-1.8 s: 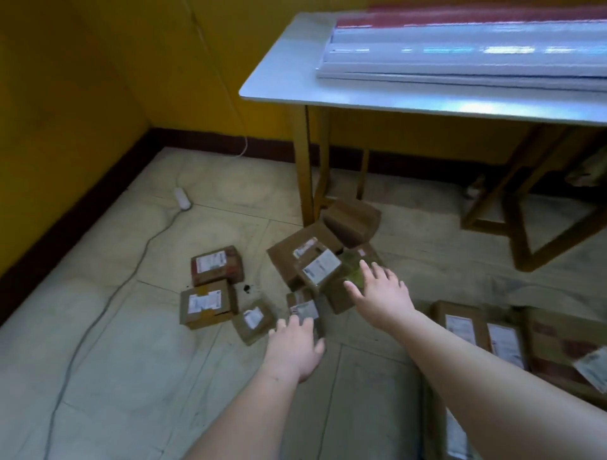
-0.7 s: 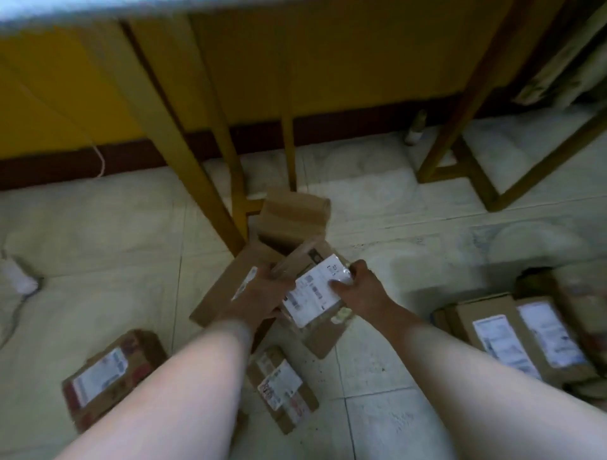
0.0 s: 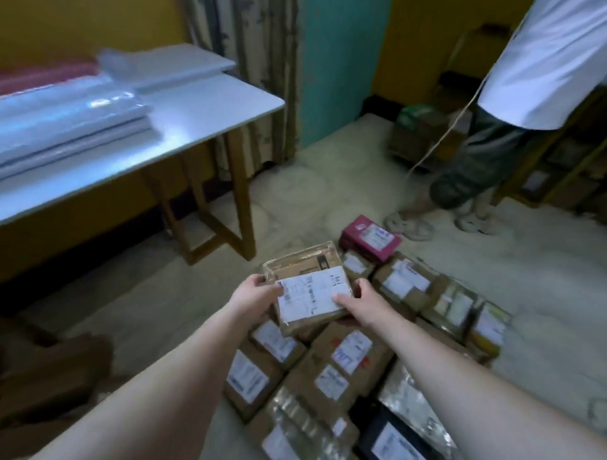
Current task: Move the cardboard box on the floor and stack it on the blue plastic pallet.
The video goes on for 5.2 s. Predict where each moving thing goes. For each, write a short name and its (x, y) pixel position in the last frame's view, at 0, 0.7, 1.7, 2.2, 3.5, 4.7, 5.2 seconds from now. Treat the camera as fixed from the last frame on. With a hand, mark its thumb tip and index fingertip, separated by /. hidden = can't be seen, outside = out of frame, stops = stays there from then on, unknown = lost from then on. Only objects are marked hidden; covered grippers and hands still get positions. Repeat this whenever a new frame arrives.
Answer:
small flat cardboard box with large white label: (307, 286) (378, 327) (387, 334) hidden hidden hidden hidden
left hand: (287, 288)/(278, 282) (367, 325)/(362, 315) (375, 296)/(362, 286) unknown
right hand: (332, 294)/(349, 285) (397, 348)/(404, 344) (412, 323)/(426, 330) unknown

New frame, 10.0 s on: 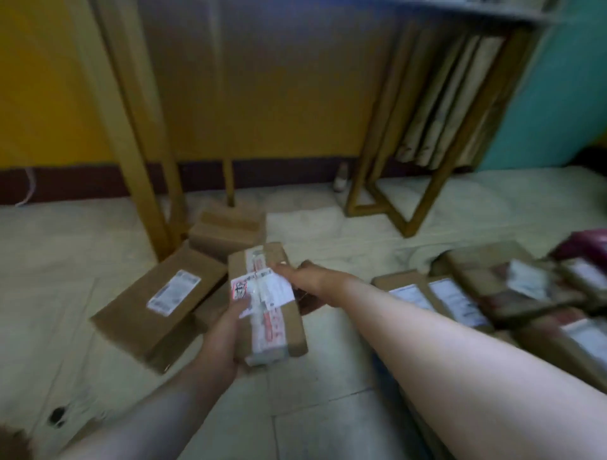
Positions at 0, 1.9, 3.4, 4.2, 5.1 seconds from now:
narrow cardboard box with red-and-white tape: (266, 302) hidden (469, 288) stops
cardboard box with yellow-green tape: (212, 309) (263, 298) (551, 157) (548, 255) hidden
left hand: (257, 298)/(261, 300) (250, 304)/(220, 306) (494, 155)/(480, 173) (517, 248)/(496, 267) (221, 213)/(206, 221)
right hand: (271, 262)/(284, 286) (293, 268)/(304, 251) outside outside (290, 132)/(304, 125)

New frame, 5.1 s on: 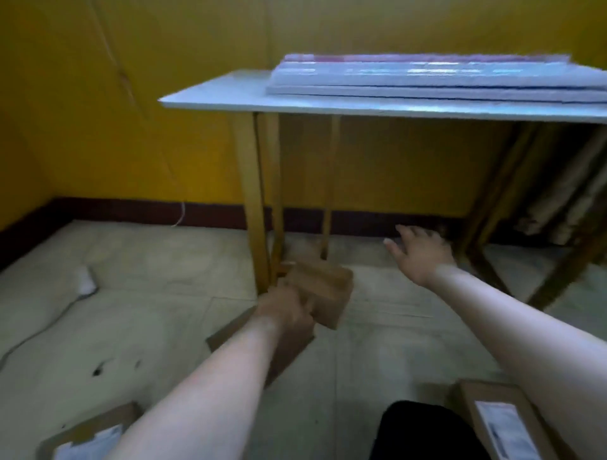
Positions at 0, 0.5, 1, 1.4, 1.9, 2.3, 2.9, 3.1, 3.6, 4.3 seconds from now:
large flat cardboard box with white label: (266, 343) (266, 343) (258, 337) (252, 341) (272, 377) outside hidden hidden outside hidden
left hand: (314, 298)/(300, 298) (213, 333)/(204, 334) (226, 350)/(226, 357) (225, 346)/(216, 361) (210, 364)/(204, 383) outside unknown
right hand: (385, 237)/(399, 226) (270, 275)/(280, 276) (289, 318)/(293, 317) (275, 294)/(286, 297) (344, 355)/(344, 359) outside unknown

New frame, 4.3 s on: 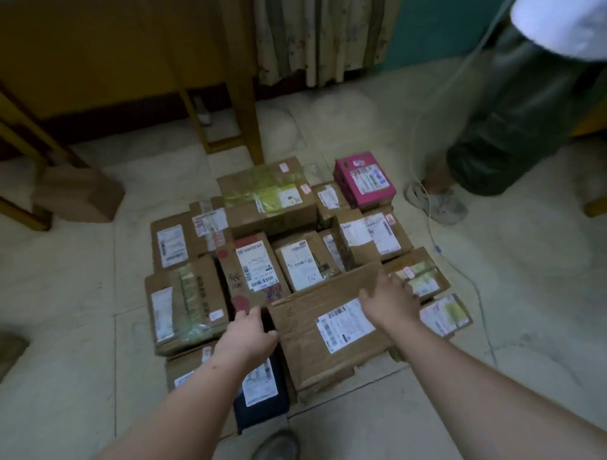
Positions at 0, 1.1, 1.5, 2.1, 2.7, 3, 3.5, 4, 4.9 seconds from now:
left hand: (273, 326)/(259, 304) outside outside outside unknown
right hand: (362, 287)/(385, 269) outside outside outside unknown

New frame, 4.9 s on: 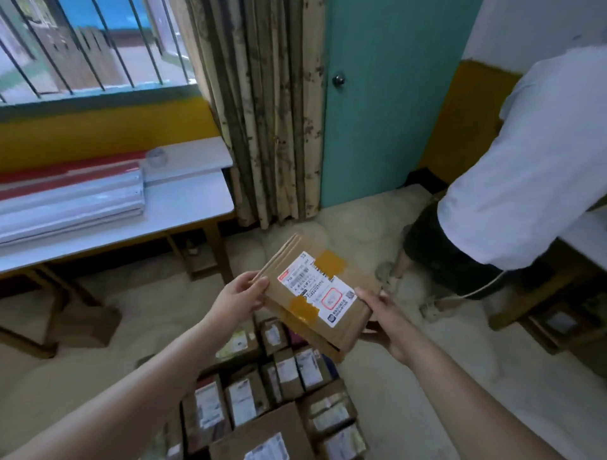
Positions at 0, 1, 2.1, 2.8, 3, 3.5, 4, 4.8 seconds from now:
cardboard box with orange tape: (316, 296) (316, 362) hidden hidden hidden hidden hidden hidden
left hand: (268, 278)/(270, 277) (312, 369)/(302, 362) outside unknown
right hand: (352, 290)/(356, 293) (327, 367)/(329, 366) outside outside outside outside outside outside

